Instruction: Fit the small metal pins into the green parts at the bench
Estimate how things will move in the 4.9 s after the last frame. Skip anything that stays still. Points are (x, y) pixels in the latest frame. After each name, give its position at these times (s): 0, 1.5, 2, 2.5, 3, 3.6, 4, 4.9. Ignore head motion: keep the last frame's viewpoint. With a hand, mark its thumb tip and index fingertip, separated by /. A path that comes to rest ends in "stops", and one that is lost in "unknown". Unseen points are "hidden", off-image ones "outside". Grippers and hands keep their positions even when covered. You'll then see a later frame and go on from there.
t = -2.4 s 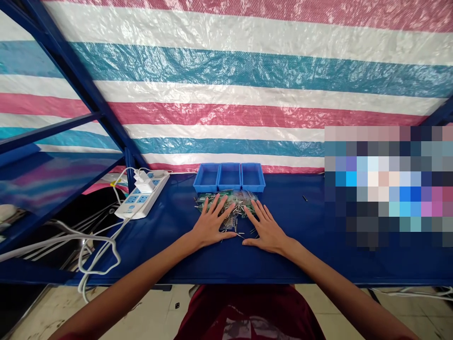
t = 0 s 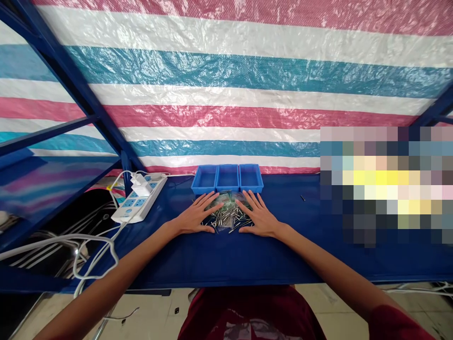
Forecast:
left hand: (215, 232)/(224, 204) (224, 228)/(221, 199) (222, 230)/(227, 200) unknown

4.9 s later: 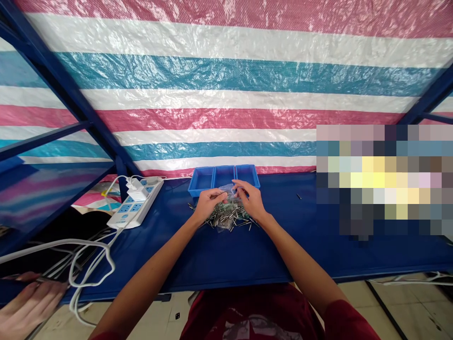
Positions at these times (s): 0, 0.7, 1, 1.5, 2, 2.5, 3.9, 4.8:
small clear plastic bag: (229, 192) (228, 196) (227, 192) (228, 194) (228, 196) (225, 190) (228, 194) (244, 173)
left hand: (228, 194)/(226, 201) (227, 195)/(227, 196) (226, 193)/(223, 184) (226, 193)/(224, 190) (228, 197)/(228, 197) (225, 193)/(222, 183) (227, 197)/(227, 196) (216, 187)/(218, 190)
right hand: (238, 189)/(230, 181) (233, 193)/(228, 192) (233, 195)/(226, 192) (235, 194)/(228, 191) (232, 196)/(227, 195) (231, 197)/(223, 193) (233, 194)/(228, 189) (248, 180)/(248, 181)

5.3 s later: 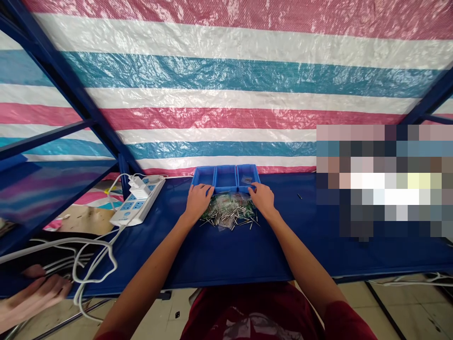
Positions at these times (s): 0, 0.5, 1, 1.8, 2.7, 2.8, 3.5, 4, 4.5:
left hand: (212, 188)/(212, 189) (218, 190)/(219, 188) (220, 193)/(221, 195) (220, 190)/(222, 190) (227, 193)/(224, 185) (226, 192)/(223, 184) (223, 191)/(226, 194) (227, 195)/(227, 193) (223, 198)/(224, 199)
right hand: (250, 188)/(250, 185) (248, 189)/(249, 185) (247, 189)/(247, 184) (236, 189)/(235, 184) (236, 192)/(230, 190) (237, 192)/(230, 184) (233, 194)/(231, 195) (233, 194)/(231, 198) (230, 198)/(228, 201)

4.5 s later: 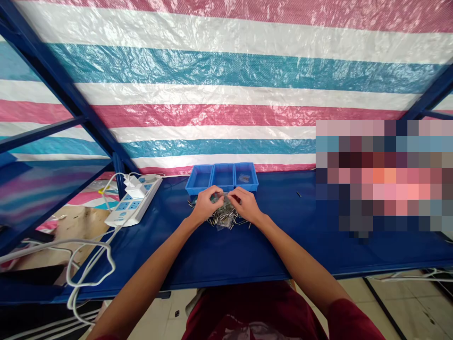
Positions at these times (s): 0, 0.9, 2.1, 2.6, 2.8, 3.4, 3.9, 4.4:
small clear plastic bag: (226, 198) (225, 195) (244, 174) stops
left hand: (222, 197)/(222, 198) (222, 189)/(222, 182) (210, 183)/(214, 185) (227, 203)/(228, 200) (227, 203)/(228, 200) (222, 234)/(228, 200) (225, 231)/(226, 201) (225, 221)/(225, 198)
right hand: (229, 197)/(227, 200) (231, 195)/(227, 194) (246, 179)/(245, 182) (245, 195)/(244, 194) (244, 200)/(241, 199) (240, 234)/(234, 201) (236, 231)/(232, 201) (233, 220)/(231, 197)

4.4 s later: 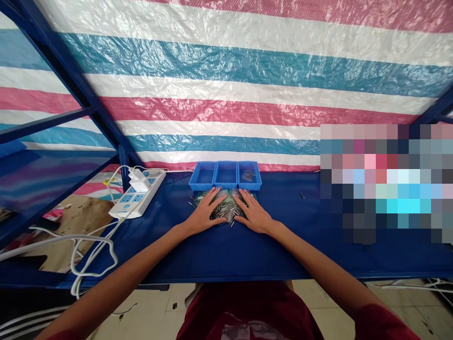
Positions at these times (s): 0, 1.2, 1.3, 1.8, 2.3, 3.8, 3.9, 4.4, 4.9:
left hand: (226, 219)/(228, 195) (193, 207)/(199, 192) (194, 206)/(199, 193) (193, 204)/(197, 195) (187, 199)/(193, 193) (225, 180)/(225, 182) (225, 179)/(225, 182) (227, 186)/(227, 184) (226, 185)/(227, 189)

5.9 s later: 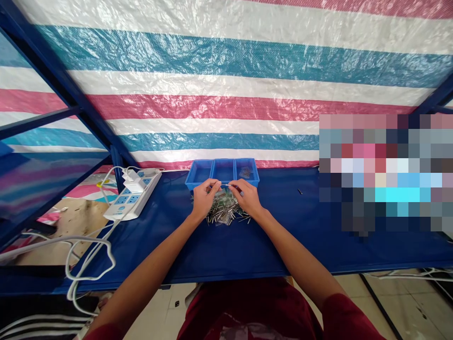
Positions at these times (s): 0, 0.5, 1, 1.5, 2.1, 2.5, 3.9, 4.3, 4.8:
small metal pin: (224, 183) (227, 184) (224, 183) (227, 182) (226, 187) (227, 186) (225, 189) (227, 186) (209, 174)
left hand: (220, 183)/(221, 187) (225, 186)/(224, 184) (220, 181)/(220, 181) (221, 184)/(226, 182) (224, 187)/(223, 179) (225, 188)/(224, 185) (224, 187)/(224, 182) (224, 187)/(225, 187) (206, 169)/(206, 179)

